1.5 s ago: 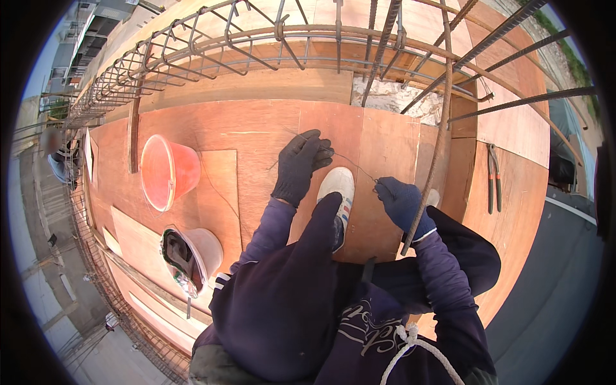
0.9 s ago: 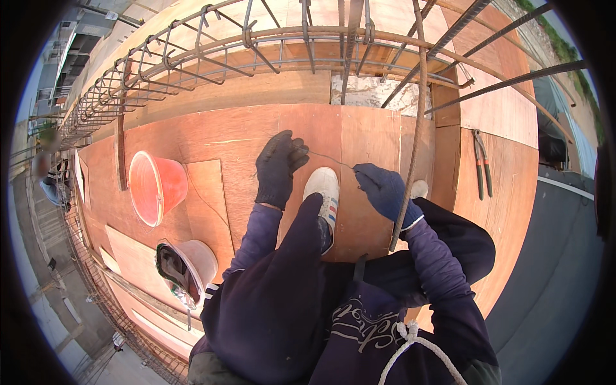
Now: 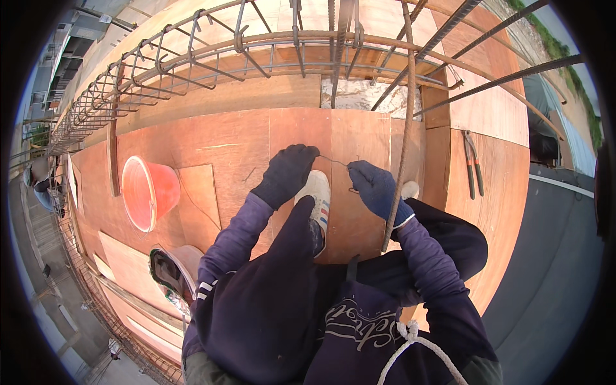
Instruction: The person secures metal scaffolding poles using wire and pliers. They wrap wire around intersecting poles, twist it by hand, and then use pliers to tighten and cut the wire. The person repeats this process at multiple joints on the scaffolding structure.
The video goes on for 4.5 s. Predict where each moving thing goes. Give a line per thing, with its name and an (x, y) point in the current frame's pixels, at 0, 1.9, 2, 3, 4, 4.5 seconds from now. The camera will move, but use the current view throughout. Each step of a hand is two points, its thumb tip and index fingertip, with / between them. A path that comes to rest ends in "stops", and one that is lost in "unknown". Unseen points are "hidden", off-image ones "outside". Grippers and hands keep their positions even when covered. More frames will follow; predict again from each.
thin metal tie wire: (332, 161) (324, 118) (326, 119) (317, 73) hidden hidden
left hand: (310, 159)/(315, 152) (301, 97)/(312, 96) (303, 98)/(314, 96) (319, 81)/(301, 72) (305, 87)/(295, 72) (301, 90)/(289, 86)
right hand: (353, 172)/(350, 169) (337, 132)/(342, 126) (335, 134)/(339, 130) (317, 67)/(324, 68) (326, 73)/(322, 70) (332, 75)/(326, 68)

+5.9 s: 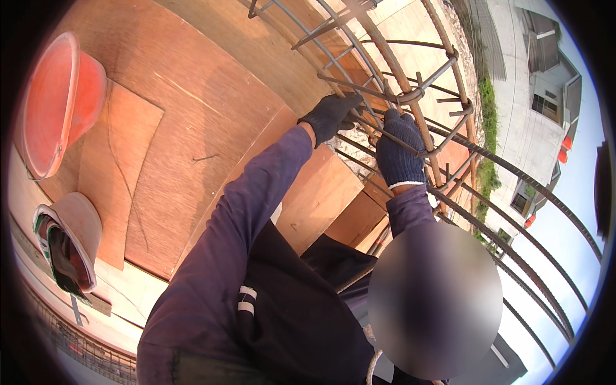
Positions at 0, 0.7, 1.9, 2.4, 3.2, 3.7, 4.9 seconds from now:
thin metal tie wire: (367, 120) (368, 122) (350, 129) (344, 126) (347, 124) (349, 127) (338, 122)
left hand: (357, 97)/(359, 106) (357, 97)/(361, 104) (352, 112)/(353, 113) (338, 108)/(336, 109) (342, 100)/(340, 98) (335, 100)/(338, 99) (347, 87)/(339, 98)
right hand: (391, 126)/(391, 124) (381, 137)/(382, 132) (346, 153)/(350, 153) (336, 150)/(342, 151) (345, 145)/(349, 146) (345, 149)/(349, 150) (326, 150)/(330, 149)

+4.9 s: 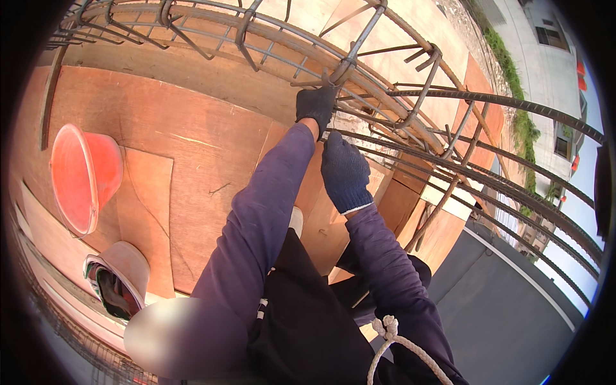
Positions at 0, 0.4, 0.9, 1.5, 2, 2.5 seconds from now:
thin metal tie wire: (334, 120) (332, 117) (331, 120) (317, 124) (317, 128) (316, 131)
left hand: (332, 83)/(329, 96) (342, 91)/(340, 96) (334, 98)/(331, 98) (329, 103)/(328, 105) (320, 115)/(324, 115) (324, 119)/(321, 123)
right hand: (329, 151)/(332, 148) (329, 148)/(332, 146) (327, 147)/(333, 147) (309, 137)/(304, 135) (329, 137)/(319, 139) (325, 144)/(316, 143)

